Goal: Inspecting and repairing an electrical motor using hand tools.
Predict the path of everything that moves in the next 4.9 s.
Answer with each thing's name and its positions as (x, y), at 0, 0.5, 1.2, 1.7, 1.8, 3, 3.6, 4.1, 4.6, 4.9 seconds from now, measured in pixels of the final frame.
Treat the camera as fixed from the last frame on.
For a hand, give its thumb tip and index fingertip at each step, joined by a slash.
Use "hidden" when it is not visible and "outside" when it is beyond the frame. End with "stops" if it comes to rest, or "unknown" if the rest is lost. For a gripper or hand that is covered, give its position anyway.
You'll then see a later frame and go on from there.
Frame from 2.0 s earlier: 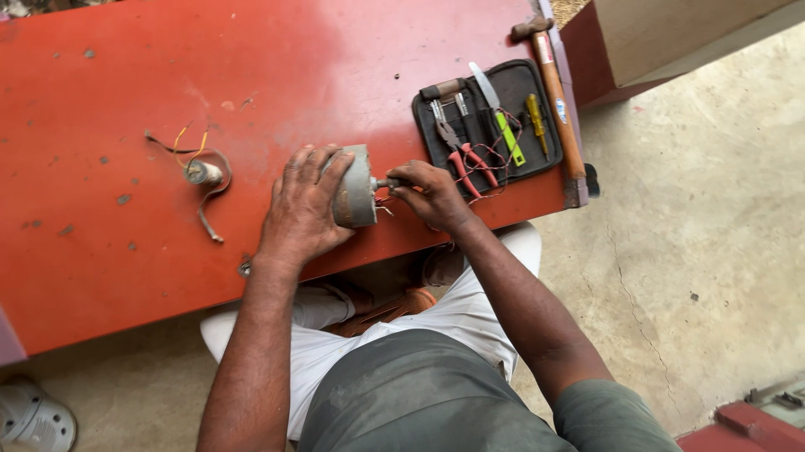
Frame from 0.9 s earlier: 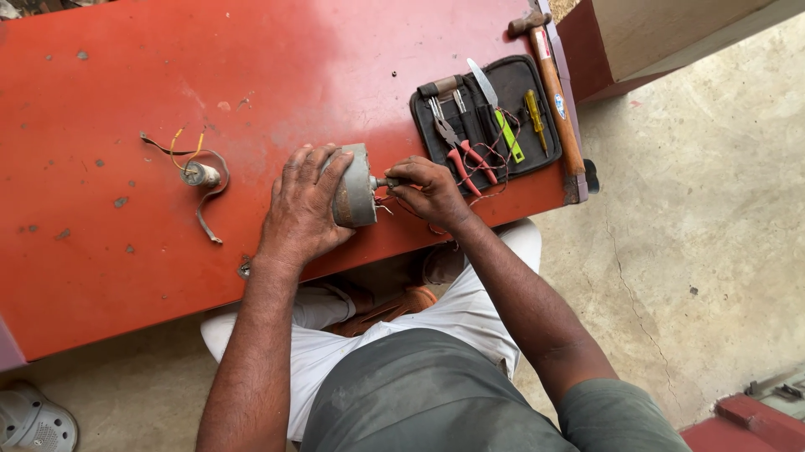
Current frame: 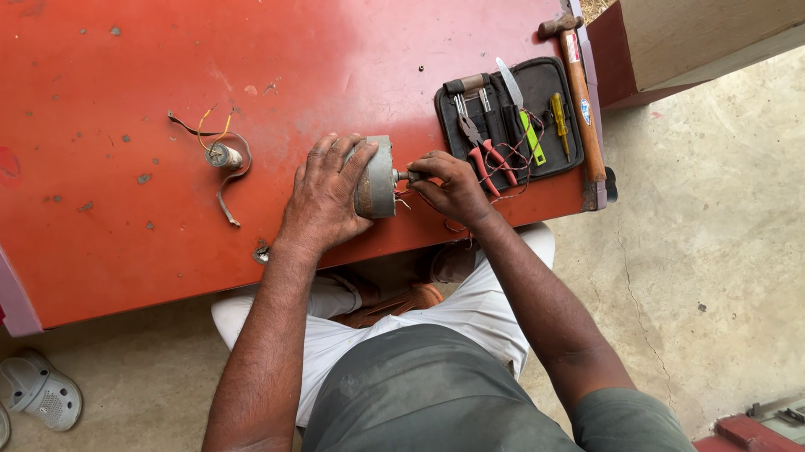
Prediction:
grey electric motor with wires: (365, 178) (364, 178) (364, 178) (362, 179) (363, 178) (362, 180) (348, 185) stops
left hand: (370, 225)/(373, 148) (368, 228)/(374, 147) (369, 224)/(372, 144) (370, 226)/(371, 143) (367, 226)/(371, 144) (365, 227)/(371, 147) (364, 230)/(366, 146) (362, 233)/(367, 146) (374, 231)/(375, 148) (385, 238)/(390, 158)
right hand: (409, 188)/(409, 171) (410, 186)/(411, 172) (407, 187)/(407, 169) (406, 186)/(409, 172) (410, 186)/(411, 166) (480, 98)/(491, 100) (465, 108)/(469, 107) (465, 110)/(468, 109) (457, 100)/(460, 93) (461, 82)/(466, 78)

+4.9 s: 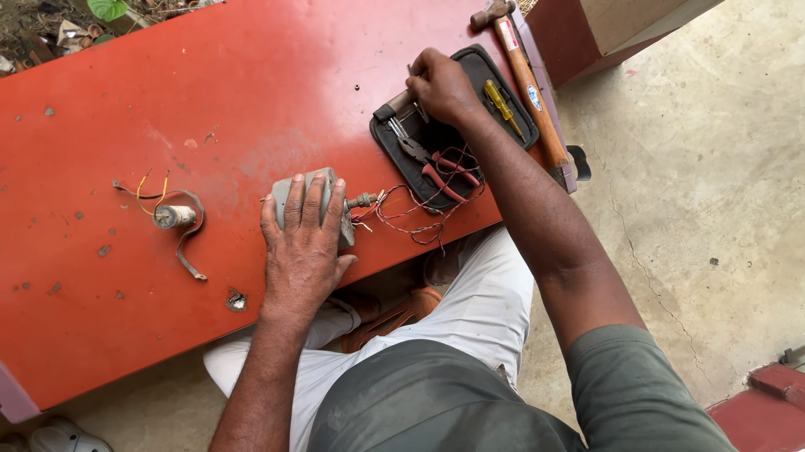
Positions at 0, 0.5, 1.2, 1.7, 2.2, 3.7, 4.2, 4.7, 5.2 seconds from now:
green screwdriver handle: hidden hidden hidden hidden hidden (450, 103) (384, 126) (371, 306) (361, 328)
flat-tip screwdriver blade: (416, 93) (422, 91) hidden hidden hidden hidden hidden (442, 250) (416, 284)
knife with lime-green handle: (469, 111) (469, 111) (469, 111) (469, 111) (488, 98) (480, 113) stops
left hand: (354, 265)/(339, 186) (364, 260)/(347, 191) (454, 187)/(452, 159) (455, 111)/(453, 95) (447, 117)/(452, 98) (440, 86)/(438, 91) (364, 89)/(373, 61) (360, 318)/(366, 296) (356, 335)/(363, 316)
right hand: (409, 85)/(414, 79) (414, 69)/(415, 57) (483, 114)/(492, 109) (484, 151)/(486, 147) (487, 145)/(499, 130) (476, 149)/(493, 152) (494, 158)/(489, 149) (461, 245)/(451, 232) (431, 281)/(419, 268)

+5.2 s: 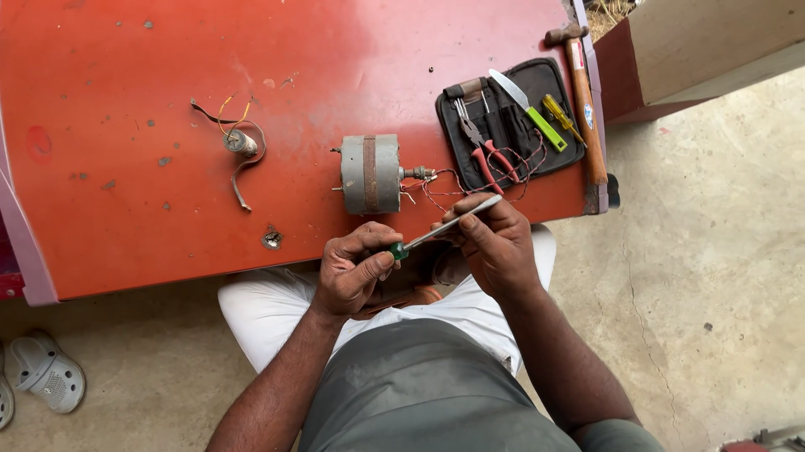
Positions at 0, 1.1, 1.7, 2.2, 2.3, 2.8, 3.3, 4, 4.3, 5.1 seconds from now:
green screwdriver handle: (392, 254) (382, 233) (460, 237) (463, 250) (467, 249) (434, 247) (408, 234) (451, 215) (452, 217) (468, 207)
flat-tip screwdriver blade: (454, 221) (432, 203) (440, 194) (445, 189) (448, 189) (411, 184) (375, 179) (401, 206) (403, 208) (440, 200)
left hand: (387, 259)/(397, 243) (387, 236)/(390, 222) (390, 215)/(377, 173) (381, 219)/(376, 132) (389, 222)/(373, 132) (394, 225)/(363, 140) (372, 179)/(391, 182) (385, 209)/(396, 196) (384, 212)/(398, 200) (434, 211)/(433, 204)
right hand: (469, 220)/(459, 208) (433, 207)/(428, 199) (475, 194)/(453, 206) (460, 219)/(443, 209) (464, 218)/(445, 211) (424, 220)/(409, 204) (408, 214)/(400, 224) (438, 230)/(438, 208) (435, 231)/(436, 209) (451, 197)/(449, 194)

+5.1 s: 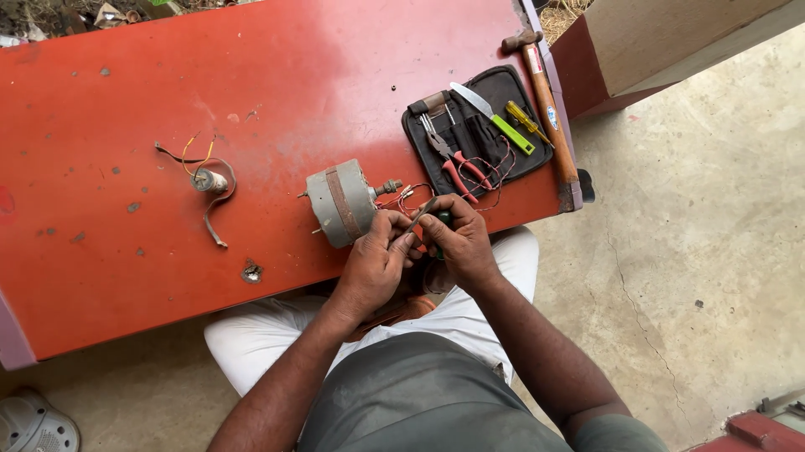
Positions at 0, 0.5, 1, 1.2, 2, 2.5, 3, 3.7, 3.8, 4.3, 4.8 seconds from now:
grey electric motor with wires: (341, 202) (355, 196) (354, 193) (355, 194) (353, 193) (353, 195) (350, 195) (352, 190) (353, 192) (349, 205) (349, 205)
green screwdriver handle: (443, 226) (526, 79) (454, 76) (460, 75) hidden hidden hidden hidden hidden hidden hidden
flat-tip screwdriver blade: (414, 222) (518, 60) (443, 80) (449, 82) hidden hidden hidden hidden hidden hidden hidden
left hand: (409, 234)/(407, 226) (383, 190)/(358, 165) (381, 186)/(359, 163) (380, 186)/(359, 163) (377, 183)/(357, 161) (376, 183)/(356, 162) (378, 184)/(357, 162) (398, 185)/(370, 158) (402, 192)/(370, 163) (449, 219)/(446, 193) (470, 219)/(456, 171)
right hand: (425, 218)/(423, 214) (511, 68)/(521, 56) (438, 81)/(442, 55) (444, 79)/(447, 54) (459, 112)/(451, 110) (424, 134)/(436, 127) (426, 121)/(431, 118) (427, 124)/(434, 119) stops

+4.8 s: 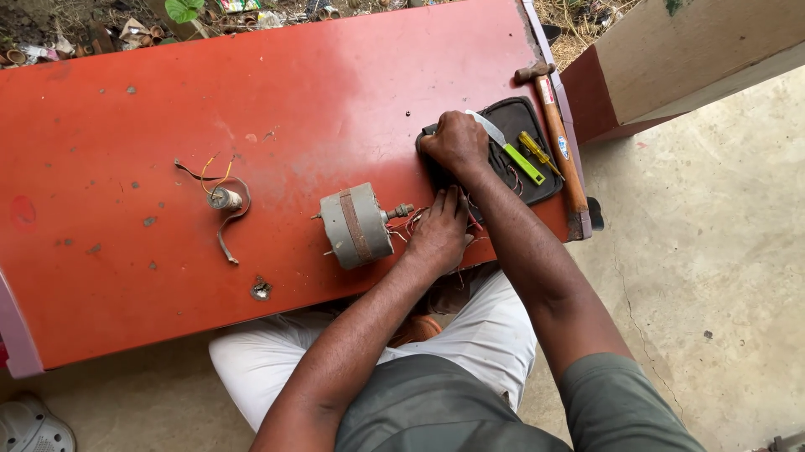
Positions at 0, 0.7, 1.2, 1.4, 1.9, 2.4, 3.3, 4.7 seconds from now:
green screwdriver handle: hidden hidden (426, 256) (407, 287) (404, 300) (411, 290) (413, 282) (490, 243)
cross-tip screwdriver blade: hidden (431, 157) (394, 271) (371, 289) (332, 278) (342, 279) (350, 268) (435, 228)
left hand: (472, 242)/(460, 194) (473, 257)/(463, 213) (398, 291)/(390, 272) (376, 292)/(373, 281) (337, 293)/(333, 279) (353, 291)/(349, 283) (352, 273)/(356, 264) (364, 285)/(343, 195)
right hand: (432, 141)/(443, 141) (447, 112)/(445, 115) (401, 257)/(404, 256) (414, 293)/(402, 262) (392, 316)/(382, 294) (398, 304)/(385, 277) (402, 295)/(395, 272) (478, 245)/(492, 235)

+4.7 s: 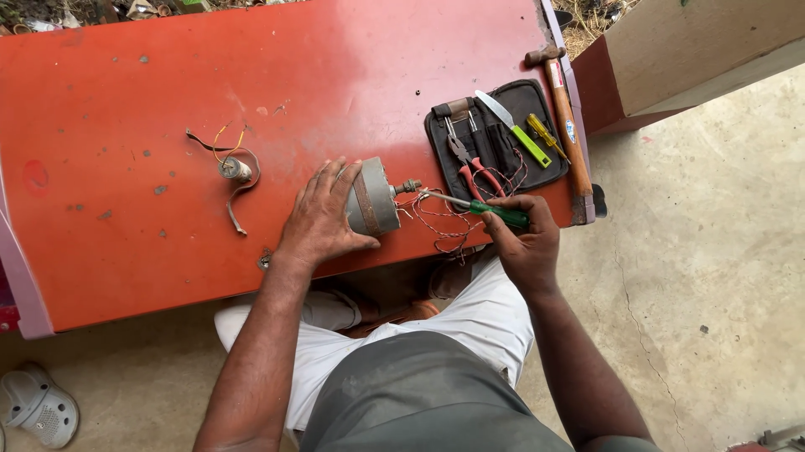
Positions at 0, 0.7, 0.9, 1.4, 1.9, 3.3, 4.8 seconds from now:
grey electric motor with wires: (365, 198) (352, 181) (354, 186) (357, 197) (357, 195) (363, 196) (362, 203)
green screwdriver handle: (499, 213) (473, 203) (465, 205) (460, 211) (458, 212) (439, 218) (449, 208)
cross-tip screwdriver blade: (447, 198) (425, 183) (420, 186) (417, 191) (417, 191) (412, 193) (415, 185)
left hand: (375, 255)/(358, 165) (355, 230)/(349, 149) (360, 231)/(352, 154) (373, 237)/(353, 176) (373, 234)/(352, 175) (384, 237)/(349, 160) (371, 215)/(359, 153)
right hand: (488, 216)/(502, 206) (460, 204)/(472, 195) (452, 204)/(463, 196) (446, 212)/(459, 206) (445, 215)/(457, 210) (431, 223)/(451, 231) (446, 206)/(439, 203)

